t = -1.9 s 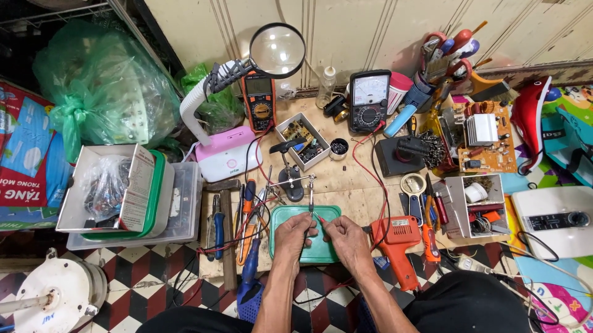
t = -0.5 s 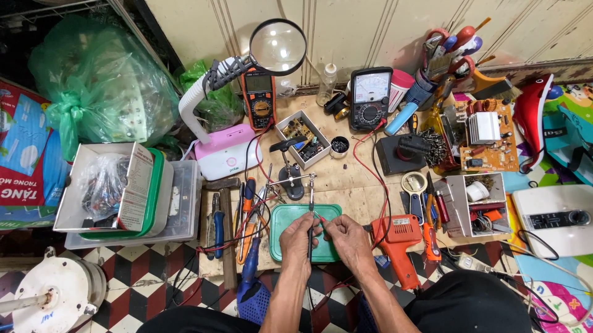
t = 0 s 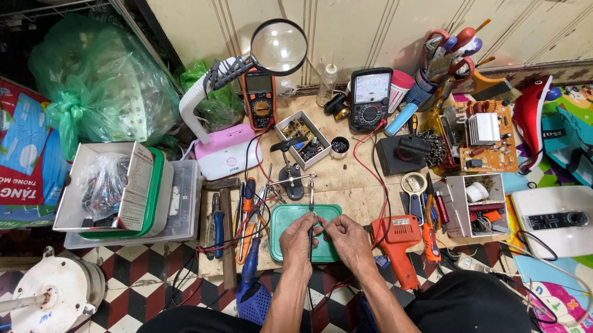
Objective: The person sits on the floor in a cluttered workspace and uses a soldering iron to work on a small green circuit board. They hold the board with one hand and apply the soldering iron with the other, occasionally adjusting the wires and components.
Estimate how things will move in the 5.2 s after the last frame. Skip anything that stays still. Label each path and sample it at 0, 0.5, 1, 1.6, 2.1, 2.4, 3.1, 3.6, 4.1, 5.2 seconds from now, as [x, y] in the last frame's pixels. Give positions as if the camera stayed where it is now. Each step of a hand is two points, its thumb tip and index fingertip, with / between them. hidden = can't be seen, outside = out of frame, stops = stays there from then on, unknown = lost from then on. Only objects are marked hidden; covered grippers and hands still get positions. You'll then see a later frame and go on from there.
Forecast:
black multimeter probe: [310, 237] [311, 233] [312, 227] [311, 222] [311, 221] [311, 230] stops
right hand: [326, 223]/[329, 236] [324, 224]/[330, 237] [326, 223]/[332, 235] [326, 222]/[331, 233] [326, 221]/[331, 234] [325, 224]/[330, 233] [322, 217]/[331, 225] [323, 215]/[331, 218] stops

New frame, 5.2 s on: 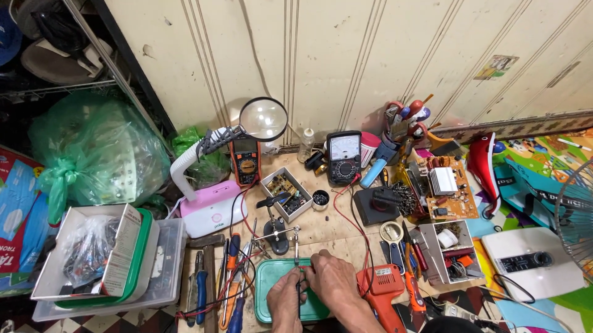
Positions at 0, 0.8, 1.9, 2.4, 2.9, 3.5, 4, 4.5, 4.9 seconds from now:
right hand: [306, 268]/[316, 269] [311, 269]/[318, 282] [307, 279]/[312, 289] stops

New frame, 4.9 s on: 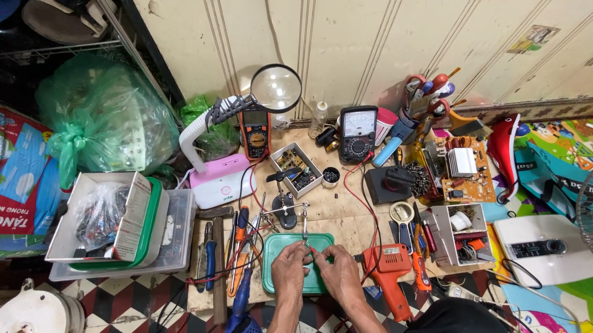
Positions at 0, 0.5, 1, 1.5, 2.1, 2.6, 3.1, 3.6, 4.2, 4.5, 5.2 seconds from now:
black multimeter probe: [303, 259] [302, 259] [303, 259] [290, 250] [288, 248] [289, 251] [294, 247] [297, 246] hidden hidden hidden
left hand: [303, 249]/[305, 243] [302, 248]/[303, 242] [302, 248]/[304, 243] [299, 250]/[301, 242] [290, 248]/[297, 240] [291, 251]/[290, 245] [302, 248]/[299, 243] [303, 249]/[302, 245] [303, 241]/[302, 244] [303, 242]/[302, 242] [300, 242]/[299, 248]

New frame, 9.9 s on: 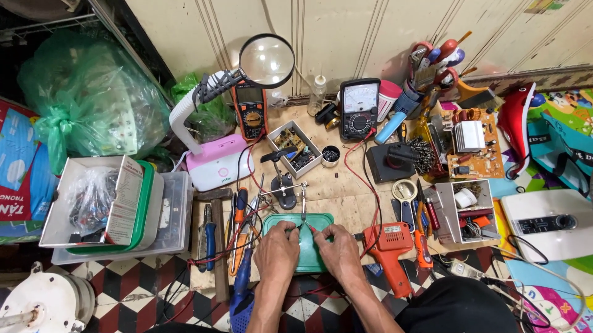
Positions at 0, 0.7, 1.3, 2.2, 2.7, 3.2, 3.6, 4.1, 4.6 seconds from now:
black multimeter probe: [294, 231] [302, 248] stops
left hand: [296, 230]/[294, 228] [302, 231]/[303, 224] stops

